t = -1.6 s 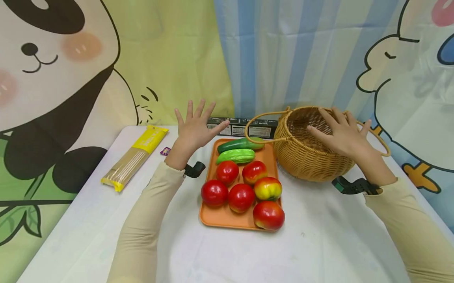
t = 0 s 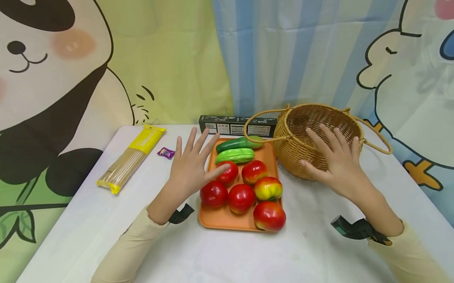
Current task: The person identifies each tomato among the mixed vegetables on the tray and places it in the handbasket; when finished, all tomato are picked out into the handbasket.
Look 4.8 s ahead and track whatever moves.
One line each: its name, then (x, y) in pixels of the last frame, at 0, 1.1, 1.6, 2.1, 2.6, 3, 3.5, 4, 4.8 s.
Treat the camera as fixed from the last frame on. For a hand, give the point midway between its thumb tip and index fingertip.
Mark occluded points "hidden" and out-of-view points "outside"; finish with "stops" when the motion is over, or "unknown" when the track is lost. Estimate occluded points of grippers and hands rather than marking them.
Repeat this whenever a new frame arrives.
left hand: (222, 150) (211, 181) (206, 189) (204, 193) (204, 199) (204, 199) unknown
right hand: (304, 146) (283, 176) (272, 189) (269, 206) (265, 218) (260, 220) (256, 221) (255, 220) (257, 216)

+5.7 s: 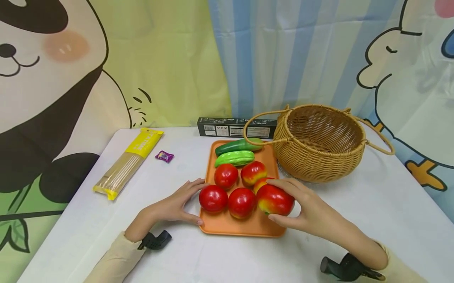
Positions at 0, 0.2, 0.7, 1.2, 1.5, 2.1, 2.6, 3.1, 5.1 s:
red and yellow tomato: (275, 200) (279, 194) (290, 176) (302, 162) (306, 155) (315, 145) (319, 135) (320, 132) hidden
right hand: (266, 201) (271, 195) (284, 177) (296, 160) (300, 154) (308, 143) (314, 134) (316, 130) (306, 137)

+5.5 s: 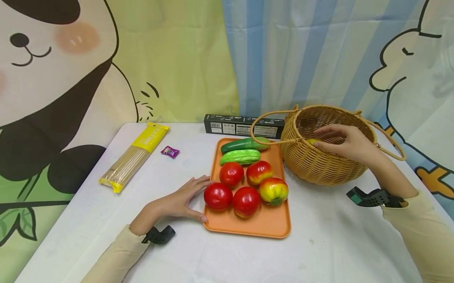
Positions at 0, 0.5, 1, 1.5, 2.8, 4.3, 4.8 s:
right hand: (315, 139) (315, 138) (312, 147) (306, 162) (275, 187) (267, 200) (270, 195)

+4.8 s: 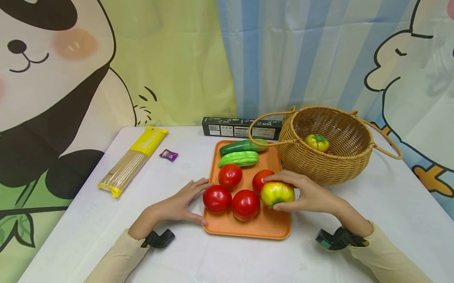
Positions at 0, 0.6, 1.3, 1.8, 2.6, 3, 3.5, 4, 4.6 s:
yellow and red tomato with green stem: (277, 194) (284, 185) (298, 172) (305, 163) (321, 144) (325, 135) (323, 134) (318, 138) hidden
right hand: (269, 195) (276, 186) (290, 168) (300, 161) (316, 141) (320, 130) (317, 129) (311, 136) (309, 138)

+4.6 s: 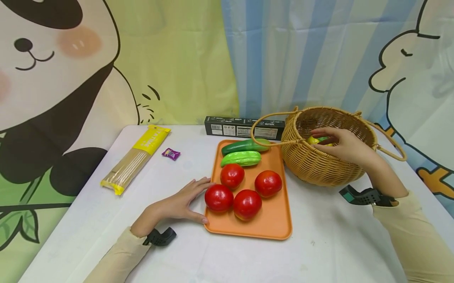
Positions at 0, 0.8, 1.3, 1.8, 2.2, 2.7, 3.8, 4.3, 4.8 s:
right hand: (311, 139) (314, 139) (320, 137) (309, 147) (299, 154) (283, 172) (263, 188) stops

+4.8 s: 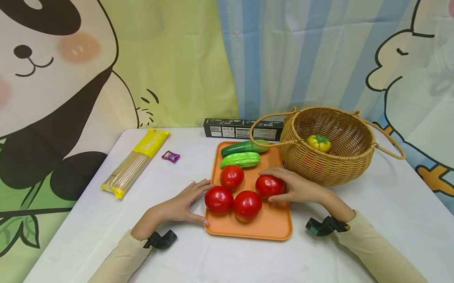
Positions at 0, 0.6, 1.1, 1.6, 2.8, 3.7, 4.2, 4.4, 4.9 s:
red tomato with yellow patch: (270, 186) (273, 182) (277, 179) (284, 173) (306, 153) (323, 133) (317, 128) (317, 129) (311, 133)
right hand: (263, 188) (266, 184) (271, 184) (277, 174) (300, 154) (319, 131) (313, 127) (311, 128) (306, 131)

